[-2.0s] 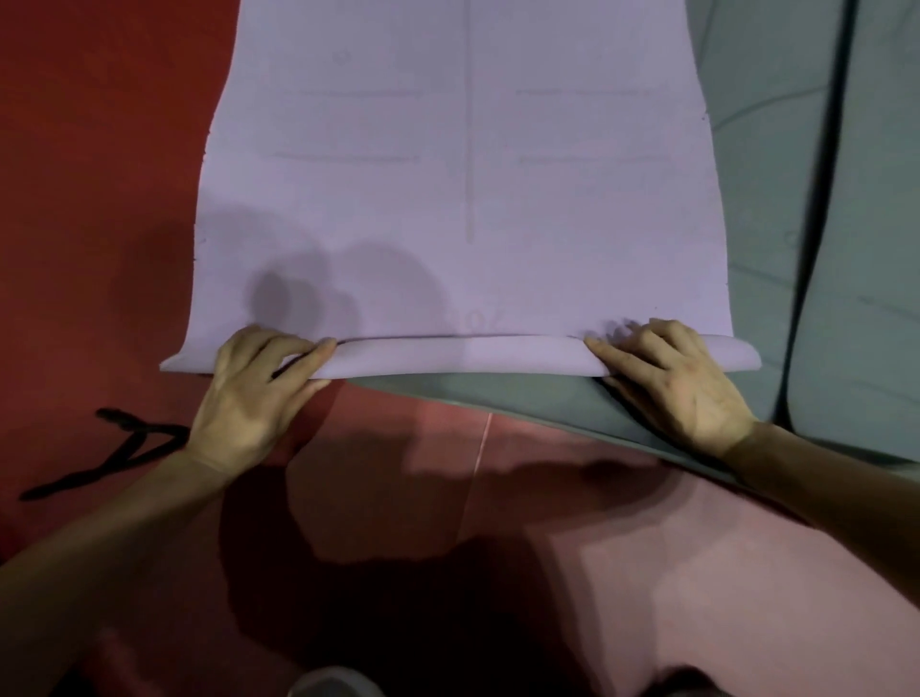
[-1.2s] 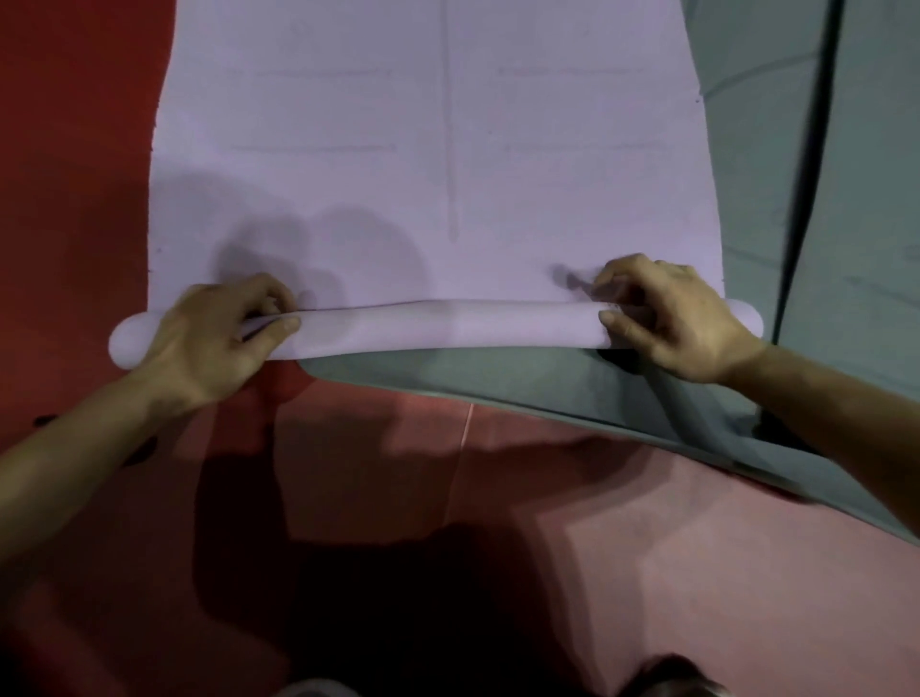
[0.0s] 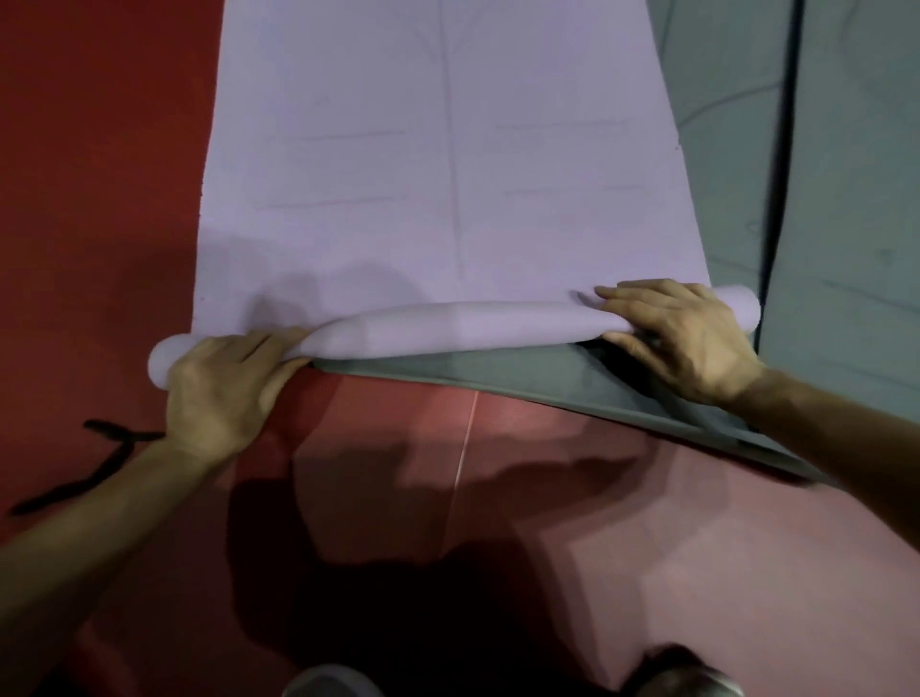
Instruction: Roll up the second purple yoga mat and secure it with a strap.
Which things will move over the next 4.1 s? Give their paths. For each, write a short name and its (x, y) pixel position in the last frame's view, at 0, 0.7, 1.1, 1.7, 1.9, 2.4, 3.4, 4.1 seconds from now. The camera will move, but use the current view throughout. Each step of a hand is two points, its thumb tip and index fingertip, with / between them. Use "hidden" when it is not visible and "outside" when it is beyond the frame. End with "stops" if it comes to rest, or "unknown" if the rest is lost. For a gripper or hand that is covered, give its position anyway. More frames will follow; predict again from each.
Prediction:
purple yoga mat: (448, 187) (444, 205) (444, 197) (449, 211) (454, 217) (447, 221) (450, 189) (451, 138)
left hand: (296, 352)/(290, 329) (306, 339)/(311, 313) (298, 335)/(287, 322) (302, 368)/(296, 333) (304, 370)/(295, 330) (295, 334)/(273, 310) (288, 263)/(282, 246) (317, 301)/(280, 250)
right hand: (611, 329)/(599, 294) (608, 315)/(605, 284) (613, 344)/(622, 296) (634, 340)/(638, 302) (631, 335)/(636, 298) (635, 297)/(634, 262) (622, 231)/(652, 222) (602, 271)/(631, 229)

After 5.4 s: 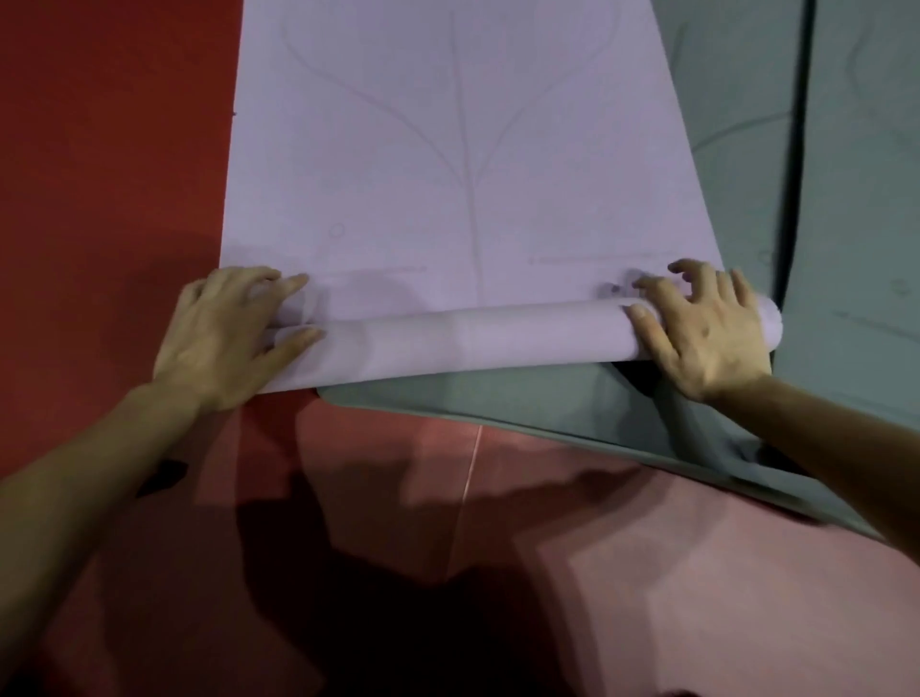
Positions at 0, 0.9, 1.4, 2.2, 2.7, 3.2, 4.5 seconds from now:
purple yoga mat: (466, 195) (462, 181) (461, 159) (465, 212) (468, 211) (470, 190) (466, 196)
left hand: (310, 326)/(294, 280) (306, 320)/(287, 283) (327, 337)/(294, 283) (314, 371)/(309, 329) (321, 362)/(301, 317) (324, 304)/(310, 279) (340, 373)/(315, 305)
right hand: (636, 306)/(651, 283) (623, 293)/(646, 254) (611, 309)/(638, 258) (632, 358)/(650, 300) (627, 308)/(639, 276) (595, 293)/(617, 249) (612, 347)/(618, 291)

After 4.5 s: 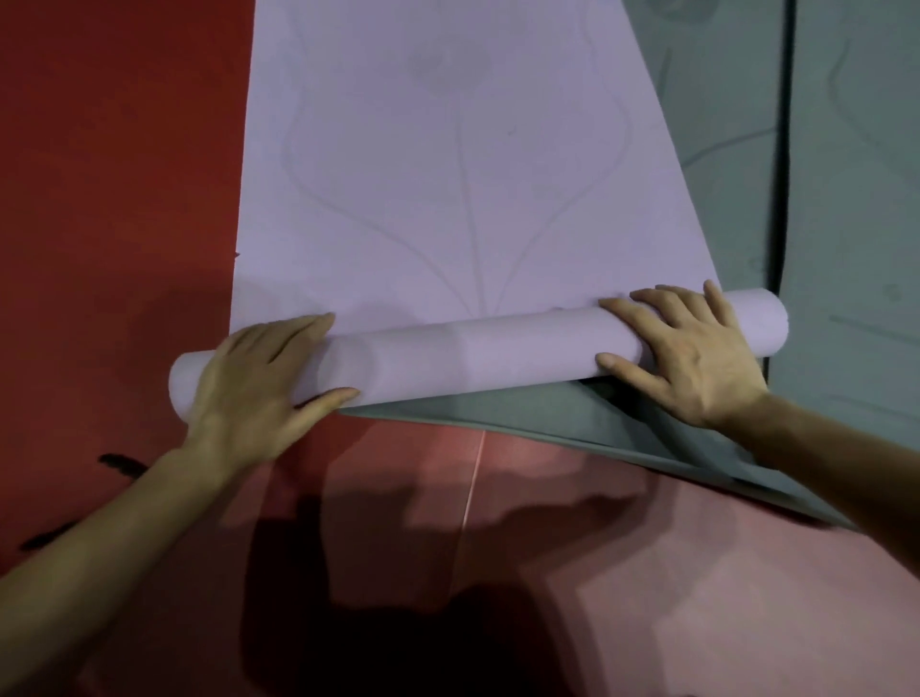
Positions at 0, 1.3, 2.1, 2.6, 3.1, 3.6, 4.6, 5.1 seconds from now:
purple yoga mat: (464, 213) (459, 187) (455, 205) (450, 207) (455, 190) (454, 180) (451, 211) (447, 188)
left hand: (346, 382)/(323, 318) (356, 305)/(331, 253) (349, 380)/(321, 347) (340, 345)/(327, 322) (351, 332)/(333, 301) (374, 342)/(338, 274) (363, 378)/(330, 325) (357, 345)/(334, 295)
right hand: (608, 353)/(613, 301) (568, 311)/(582, 231) (586, 377)/(610, 305) (584, 328)/(605, 273) (576, 304)/(602, 257) (557, 318)/(588, 243) (581, 329)/(585, 283) (570, 314)/(575, 257)

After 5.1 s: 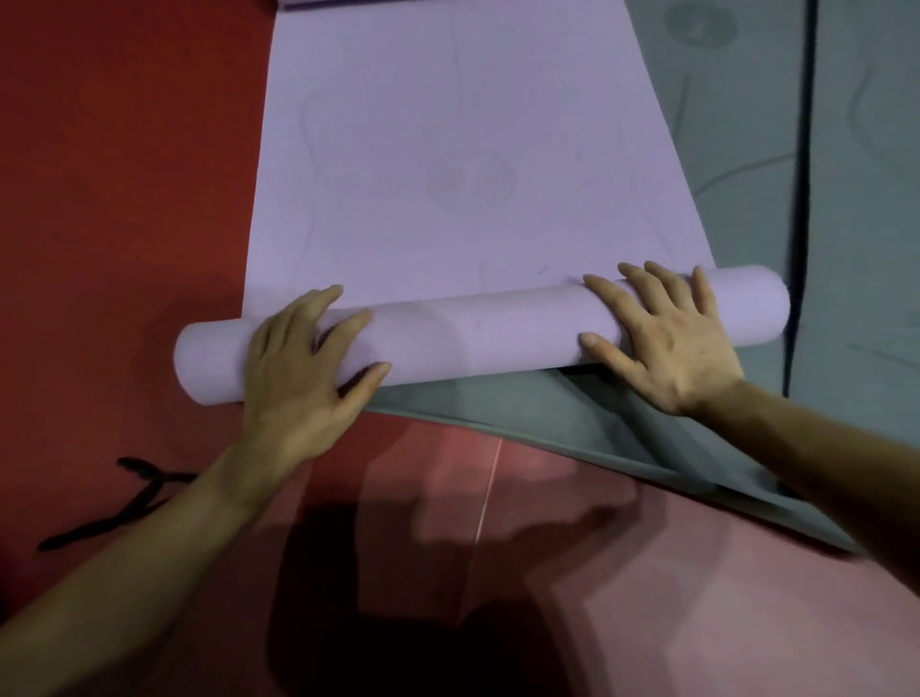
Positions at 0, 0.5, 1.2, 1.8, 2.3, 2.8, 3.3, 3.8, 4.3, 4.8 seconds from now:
purple yoga mat: (471, 207) (468, 190) (471, 234) (472, 233) (470, 213) (464, 197) (466, 201) (464, 236) (456, 222) (456, 204)
left hand: (376, 358)/(356, 308) (384, 329)/(363, 266) (387, 436)/(354, 361) (383, 396)/(353, 333) (383, 363)/(360, 304) (403, 353)/(369, 270) (403, 378)/(368, 305) (396, 423)/(370, 335) (387, 382)/(365, 316) (400, 345)/(376, 276)
right hand: (590, 334)/(596, 277) (569, 345)/(594, 262) (592, 415)/(605, 333) (594, 386)/(613, 314) (580, 361)/(596, 288) (564, 334)/(592, 250) (575, 356)/(596, 276) (572, 381)/(587, 310) (550, 369)/(560, 291) (544, 344)/(558, 265)

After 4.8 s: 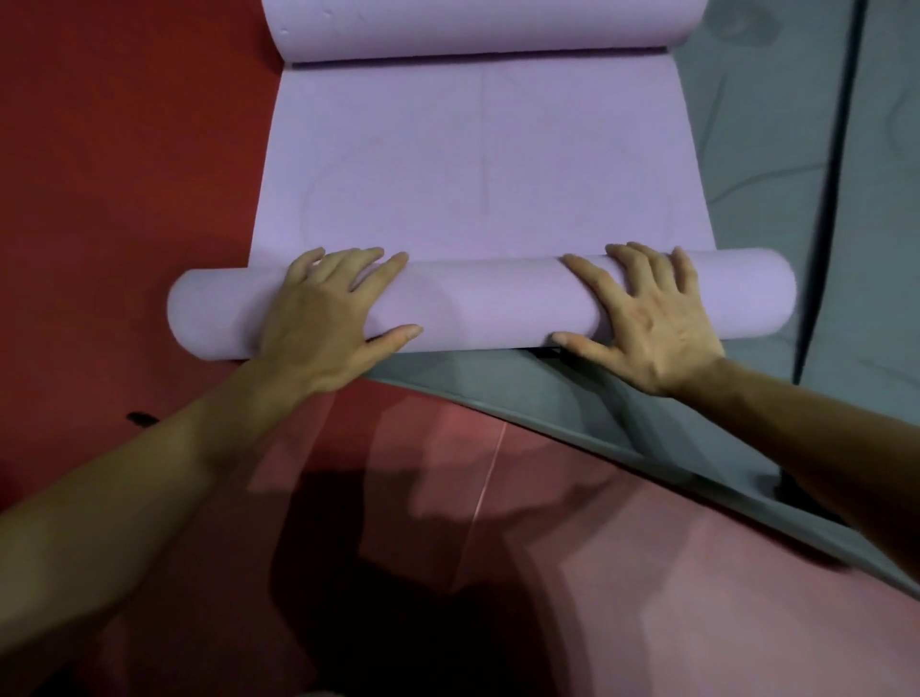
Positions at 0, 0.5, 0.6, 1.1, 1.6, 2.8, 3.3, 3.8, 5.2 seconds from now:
purple yoga mat: (482, 187) (481, 182) (481, 206) (480, 228) (479, 204) (481, 259) (480, 231) (485, 212) (481, 267)
left hand: (413, 323)/(395, 253) (427, 365)/(394, 285) (421, 405)/(396, 308) (418, 411)/(398, 327) (404, 343)/(391, 285) (398, 424)/(379, 326) (396, 346)/(386, 273) (411, 354)/(386, 251) (406, 337)/(390, 276)
right hand: (557, 334)/(577, 257) (559, 363)/(574, 279) (564, 394)/(577, 308) (564, 393)/(572, 319) (559, 379)/(576, 290) (573, 418)/(587, 322) (562, 379)/(587, 290) (553, 342)/(581, 247) (558, 364)/(576, 287)

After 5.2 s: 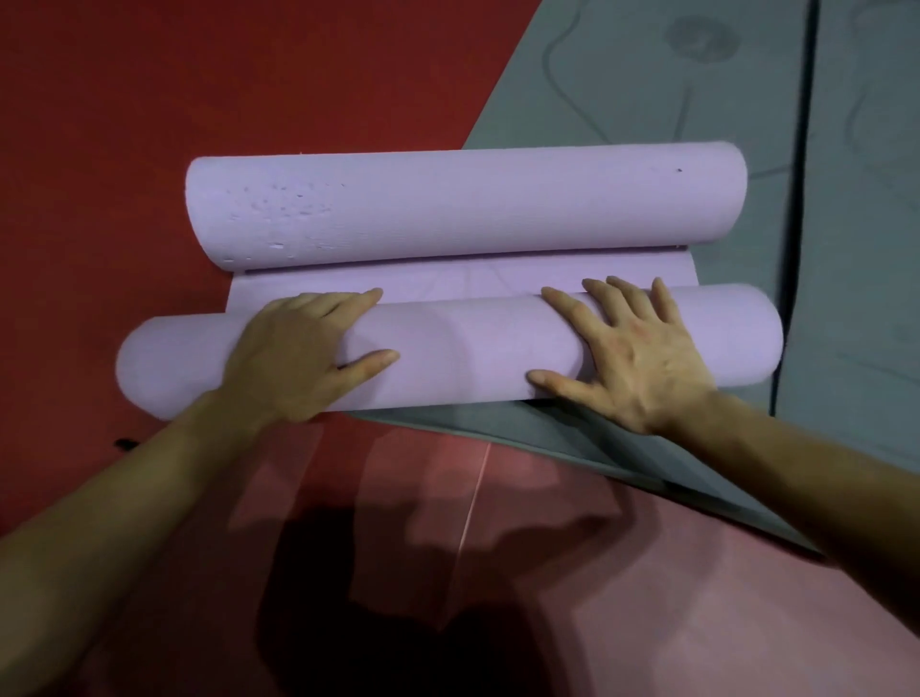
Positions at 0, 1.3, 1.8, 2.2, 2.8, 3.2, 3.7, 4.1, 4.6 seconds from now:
purple yoga mat: (459, 279) (469, 310) (469, 330) (469, 304) (467, 287) (468, 291) (459, 361) (463, 336) (463, 311)
left hand: (387, 351)/(371, 292) (412, 420)/(395, 316) (425, 411)/(408, 326) (411, 355)/(393, 300) (433, 352)/(400, 276) (435, 380)/(406, 277) (430, 466)/(404, 344) (438, 396)/(409, 324) (429, 333)/(413, 269)
right hand: (537, 371)/(554, 294) (530, 401)/(545, 311) (530, 422)/(544, 330) (523, 362)/(532, 269) (525, 341)/(536, 244) (530, 372)/(545, 274) (516, 438)/(533, 344) (505, 397)/(521, 309) (511, 365)/(523, 288)

